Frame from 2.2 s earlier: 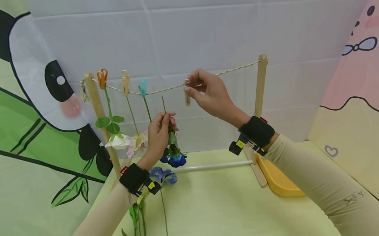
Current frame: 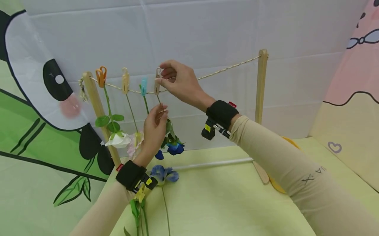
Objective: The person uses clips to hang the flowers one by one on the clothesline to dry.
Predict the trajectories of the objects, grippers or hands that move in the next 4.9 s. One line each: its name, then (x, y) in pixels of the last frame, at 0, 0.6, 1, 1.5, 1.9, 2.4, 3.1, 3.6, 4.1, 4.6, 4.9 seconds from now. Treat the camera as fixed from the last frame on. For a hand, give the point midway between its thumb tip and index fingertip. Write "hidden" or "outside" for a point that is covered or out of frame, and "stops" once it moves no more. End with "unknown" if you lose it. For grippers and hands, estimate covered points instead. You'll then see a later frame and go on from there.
blue-purple iris: (164, 175) (164, 175) (164, 175) (164, 175) (164, 175) (168, 178) (176, 185) (176, 196) (172, 203) (174, 204) (178, 200)
left hand: (160, 109) (168, 164) (170, 200) (163, 213) (166, 216) (173, 220) (193, 223) (204, 227) (213, 235) (218, 226) (215, 200)
right hand: (154, 74) (211, 99) (244, 119) (265, 133) (261, 147) (260, 160) (267, 166) (267, 167) (266, 165) (268, 164) (267, 153)

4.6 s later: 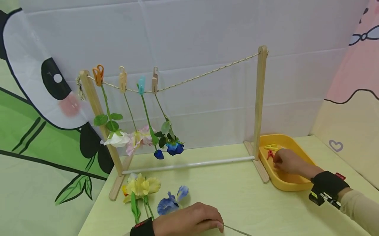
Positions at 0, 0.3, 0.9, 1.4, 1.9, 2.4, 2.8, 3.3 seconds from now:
blue-purple iris: (170, 204) (174, 200) (191, 191) (191, 166) (191, 158) (187, 156) stops
grey-teal clip: hidden (273, 153) (244, 136) (209, 94) (179, 72) (171, 78) (170, 81) (169, 84)
left hand: (216, 225) (212, 199) (194, 146) (182, 119) (178, 111) (175, 111) stops
right hand: (268, 163) (266, 153) (232, 130) (201, 86) (171, 62) (165, 68) (164, 71) (163, 75)

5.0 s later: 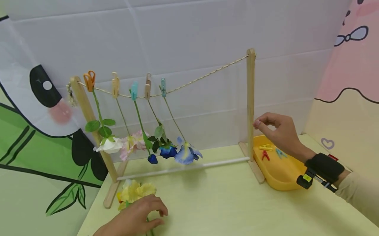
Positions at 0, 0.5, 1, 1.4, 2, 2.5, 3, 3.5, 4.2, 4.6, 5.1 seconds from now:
pale blue tulip: (129, 184) (129, 184) (142, 201) (144, 200) (149, 204) (153, 204) (154, 204) (154, 205) (155, 202) (153, 191) (156, 176)
red clip: (265, 155) (265, 155) (265, 155) (266, 156) (269, 158) (271, 160) (270, 163) (270, 166) (269, 167) (269, 156) (268, 142)
left hand: (161, 218) outside outside (168, 235) (174, 234) (184, 232) (183, 231) (182, 225) (187, 219) (186, 196) (184, 166)
right hand: (250, 125) (260, 148) (259, 158) (262, 156) (260, 158) (266, 160) (261, 165) (260, 169) (258, 168) (259, 162) (260, 145)

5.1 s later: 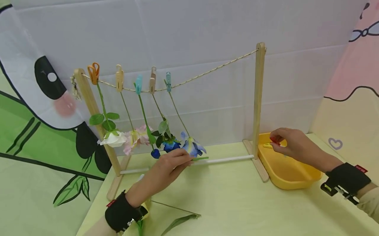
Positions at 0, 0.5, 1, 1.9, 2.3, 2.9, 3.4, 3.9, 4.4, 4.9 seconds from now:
pale blue tulip: (160, 172) (167, 157) (196, 152) (196, 132) (197, 131) stops
red clip: (275, 140) (251, 123) (225, 90) (184, 75) (184, 78) stops
yellow iris with long leaf: (146, 205) (146, 205) (146, 205) (146, 205) (146, 205) (146, 205) (146, 205) (146, 205) (146, 205) (142, 186)
left hand: (188, 163) (189, 126) (194, 111) (187, 94) (188, 93) (182, 107) (177, 147) (181, 192) (182, 212) (179, 214)
right hand: (265, 143) (246, 123) (221, 85) (179, 67) (178, 71) (182, 74) (211, 93) (246, 113) (270, 144) (278, 159)

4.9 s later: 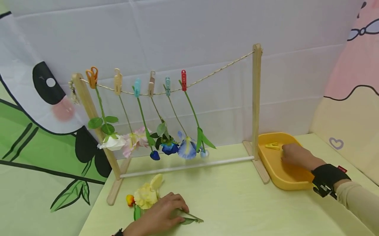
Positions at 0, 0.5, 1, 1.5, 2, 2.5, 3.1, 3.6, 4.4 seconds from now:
yellow iris with long leaf: (147, 193) (147, 194) (147, 195) (148, 195) (148, 196) (158, 187) (202, 193) (214, 169) (214, 143)
light blue clip: (283, 156) (280, 160) (281, 164) (281, 164) (280, 164) (270, 153) (258, 139) (227, 105) (198, 71)
left hand: (182, 215) (182, 214) (182, 214) (183, 213) (185, 213) (197, 197) (208, 154) (207, 126) (201, 100)
right hand: (277, 157) (274, 162) (272, 163) (270, 166) (270, 167) (270, 160) (248, 140) (223, 100) (192, 62)

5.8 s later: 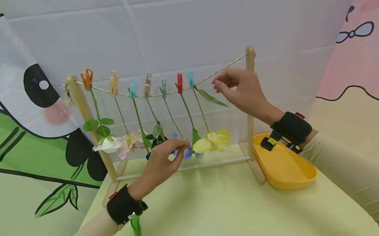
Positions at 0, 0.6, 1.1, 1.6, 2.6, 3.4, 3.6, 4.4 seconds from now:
orange-yellow tulip: (136, 224) (136, 224) (137, 225) (144, 221) (159, 205) (170, 210) (173, 205) (222, 174)
yellow clip: (268, 146) (268, 146) (268, 146) (268, 149) hidden (271, 169) (270, 167) (269, 143)
left hand: (181, 146) (146, 199) (133, 219) (137, 215) (170, 207) (184, 205) (188, 200) (218, 157)
right hand: (210, 84) (259, 122) (261, 141) (263, 151) unknown

